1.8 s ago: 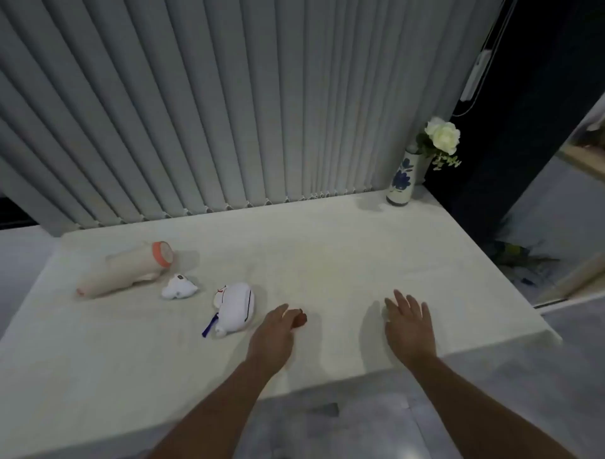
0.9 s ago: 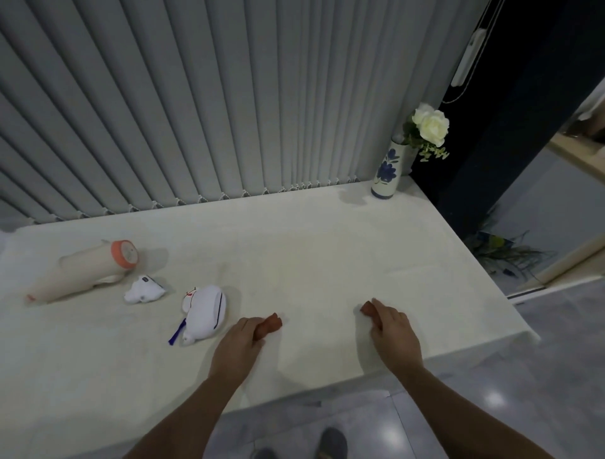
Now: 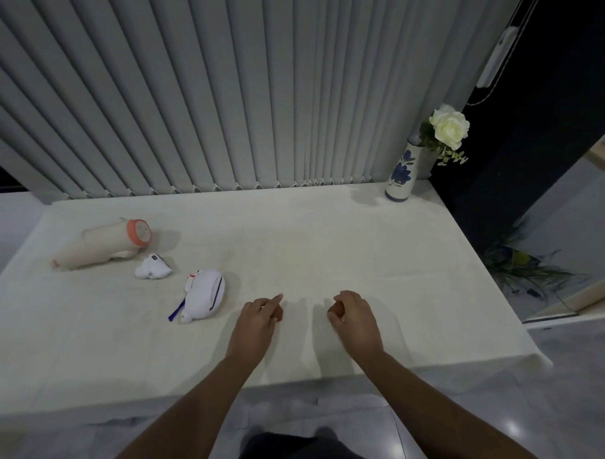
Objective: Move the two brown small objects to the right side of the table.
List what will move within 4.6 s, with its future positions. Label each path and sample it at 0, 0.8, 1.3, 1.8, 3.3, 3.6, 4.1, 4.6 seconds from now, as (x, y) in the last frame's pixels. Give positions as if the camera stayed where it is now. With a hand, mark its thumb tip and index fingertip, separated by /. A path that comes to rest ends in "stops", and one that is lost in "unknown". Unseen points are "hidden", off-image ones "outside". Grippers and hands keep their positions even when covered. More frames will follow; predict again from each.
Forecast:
small brown figurine: (277, 312) (295, 286) (340, 263) (366, 257) (370, 264) stops
small brown figurine: (337, 309) (339, 304) (381, 273) (386, 271) (383, 274) (382, 275) (387, 274) (387, 274)
left hand: (267, 322)/(281, 296) (294, 293)/(299, 278) (336, 267)/(347, 253) (357, 260)/(373, 252) (357, 261)/(372, 252) (354, 264)/(363, 253) (309, 273)/(317, 258) (186, 267)/(196, 258)
right hand: (334, 311)/(336, 300) (328, 307)/(334, 293) (376, 276)/(381, 262) (384, 274)/(387, 268) (380, 275)/(389, 259) (382, 272)/(391, 259) (344, 277)/(359, 257) (223, 279)/(234, 262)

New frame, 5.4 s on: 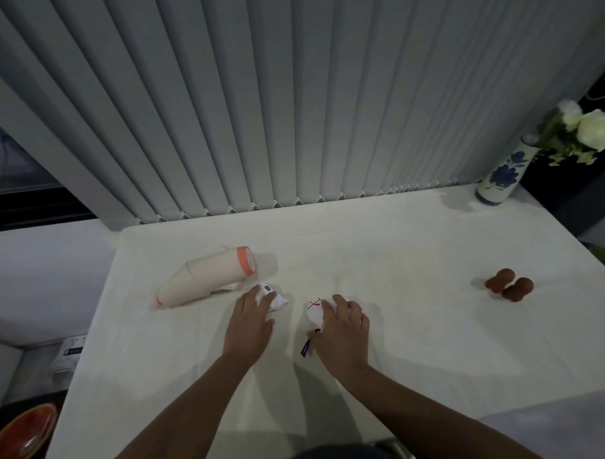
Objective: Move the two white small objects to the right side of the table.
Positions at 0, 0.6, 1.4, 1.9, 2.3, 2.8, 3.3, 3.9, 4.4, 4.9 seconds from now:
small white cat figurine: (270, 298) (273, 297) (289, 293) (308, 294) (316, 292) (316, 291) (319, 294) (329, 286) (384, 258) (409, 253)
white cat figurine with blue tassel: (320, 314) (321, 315) (331, 311) (351, 297) (357, 299) (362, 300) (361, 301) (367, 301) (438, 270) (447, 260)
left hand: (269, 326)/(270, 294) (261, 316)/(267, 291) (283, 303)/(282, 292) (304, 300)/(303, 288) (312, 297)/(312, 285) (313, 294)/(313, 283) (316, 296)/(315, 284) (324, 288)/(326, 276) (383, 259)/(381, 244) (407, 251)/(406, 237)
right hand: (311, 337)/(323, 312) (323, 351)/(328, 319) (338, 324)/(333, 294) (364, 308)/(357, 295) (377, 301)/(364, 285) (385, 299)/(378, 299) (383, 318)/(377, 294) (384, 301)/(383, 306) (462, 268)/(458, 274) (467, 252)/(460, 255)

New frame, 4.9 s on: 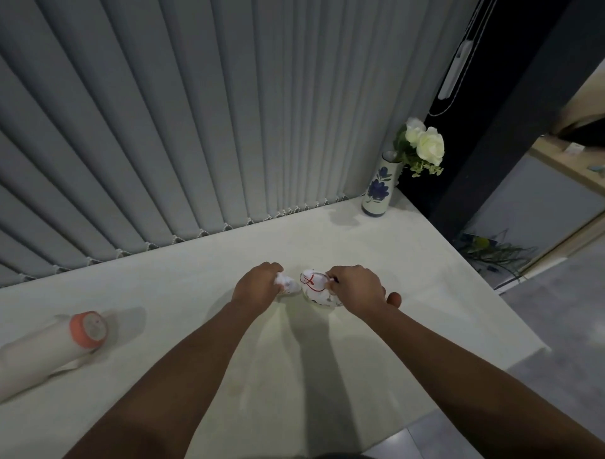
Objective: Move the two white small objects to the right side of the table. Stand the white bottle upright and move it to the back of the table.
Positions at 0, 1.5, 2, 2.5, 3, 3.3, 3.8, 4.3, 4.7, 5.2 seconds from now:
white doll-shaped bottle with orange base: (43, 354) (43, 354) (43, 354) (43, 354) (43, 354) (35, 359) (43, 356) (50, 349) (45, 344) (11, 358)
left hand: (279, 285)/(280, 268) (286, 282)/(289, 264) (266, 287)/(264, 265) (181, 311)/(177, 288) (0, 382)/outside outside outside outside outside outside
right hand: (333, 279)/(329, 281) (341, 277)/(336, 278) (333, 280)/(329, 258) (246, 308)/(248, 281) (85, 364)/(87, 329) (38, 400)/(31, 360) (47, 391)/(13, 358) (45, 391)/(21, 343) (36, 382)/(22, 336) outside/(3, 331)

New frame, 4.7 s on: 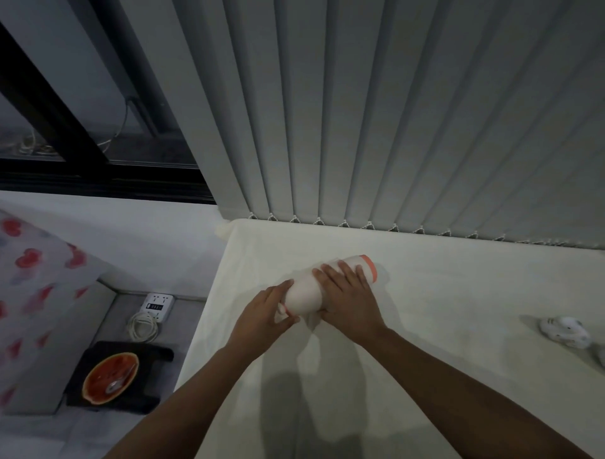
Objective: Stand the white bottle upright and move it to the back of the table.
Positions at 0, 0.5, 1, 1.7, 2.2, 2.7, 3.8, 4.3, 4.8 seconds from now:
white doll-shaped bottle with orange base: (320, 287) (317, 294) (330, 281) (351, 262) (388, 277) (484, 286) (545, 285) (538, 285) (528, 277)
left hand: (300, 320)/(290, 282) (310, 312)/(303, 274) (329, 293)/(323, 252) (351, 280)/(345, 239) (391, 290)/(383, 255) (493, 304)/(493, 257) (572, 304)/(548, 267) (568, 318)/(533, 276) (547, 313)/(521, 269)
right hand: (322, 319)/(318, 276) (321, 318)/(327, 271) (331, 298)/(344, 260) (364, 270)/(370, 246) (410, 280)/(404, 257) (520, 287)/(508, 260) (588, 295)/(576, 272) (586, 308)/(563, 276) (566, 301)/(550, 270)

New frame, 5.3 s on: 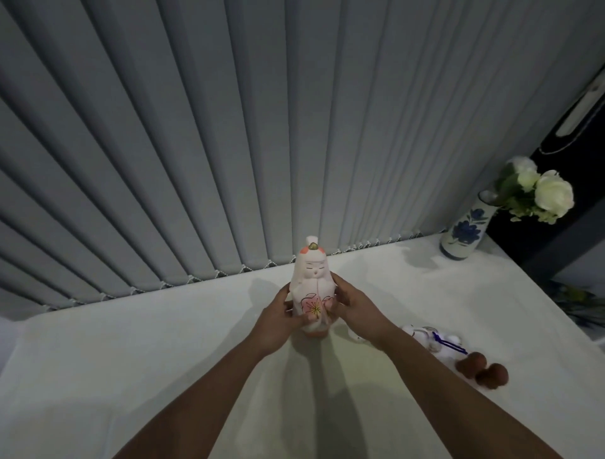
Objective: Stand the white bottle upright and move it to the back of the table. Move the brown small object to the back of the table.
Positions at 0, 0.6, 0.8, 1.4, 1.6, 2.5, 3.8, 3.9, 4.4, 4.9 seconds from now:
small brown figurine: (471, 364) (471, 364) (471, 364) (471, 364) (471, 364) (471, 364) (471, 364) (471, 364) (455, 366) (456, 368)
small brown figurine: (493, 376) (493, 376) (493, 376) (493, 376) (493, 376) (493, 376) (493, 376) (493, 376) (473, 374) (477, 375)
white doll-shaped bottle with orange base: (313, 289) (342, 275) (378, 266) (434, 244) (424, 238) (411, 230) stops
left hand: (315, 325)/(302, 289) (347, 308)/(331, 269) (383, 298)/(365, 261) (442, 271)/(417, 241) (434, 264)/(411, 235) (412, 252)/(399, 226) (450, 339)/(442, 326) (451, 357)/(446, 335) (448, 363)/(458, 348) (453, 370)/(457, 364)
right hand: (326, 306)/(317, 276) (356, 295)/(350, 264) (390, 284)/(385, 254) (445, 260)/(443, 233) (438, 253)/(431, 230) (418, 244)/(423, 226) (483, 330)/(466, 312) (492, 347)/(473, 327) (478, 370)/(477, 355) (485, 381)/(478, 376)

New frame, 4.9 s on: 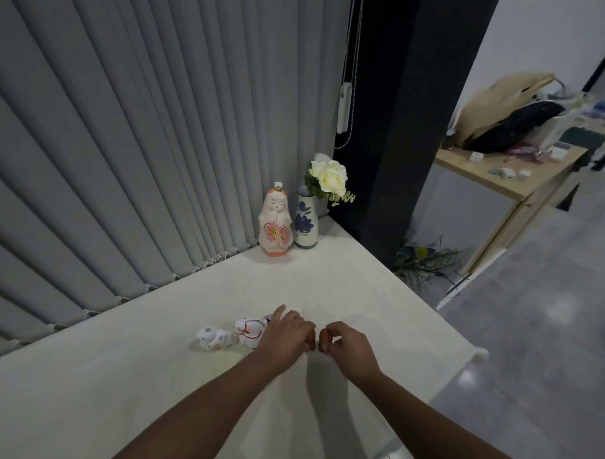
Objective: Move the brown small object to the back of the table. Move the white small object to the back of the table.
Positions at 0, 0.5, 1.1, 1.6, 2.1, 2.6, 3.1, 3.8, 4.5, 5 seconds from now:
small brown figurine: (310, 339) (319, 316) (351, 291) (350, 277) (342, 262) stops
small brown figurine: (325, 340) (341, 318) (372, 279) (371, 260) (359, 245) (349, 244) stops
left hand: (305, 342)/(311, 334) (320, 318)/(320, 306) (360, 289)/(350, 283) (359, 272)/(348, 270) (351, 257)/(339, 256) (348, 252)/(341, 254) (349, 252)/(341, 252) (345, 265)/(331, 249) (248, 327)/(241, 309) (198, 371)/(187, 346)
right hand: (331, 343)/(324, 340) (352, 323)/(351, 327) (384, 279)/(385, 283) (381, 258)/(380, 261) (367, 243)/(367, 245) (360, 239)/(353, 238) (362, 242)/(356, 243) (365, 248)/(353, 239) (315, 300)/(305, 276) (249, 345)/(248, 314)

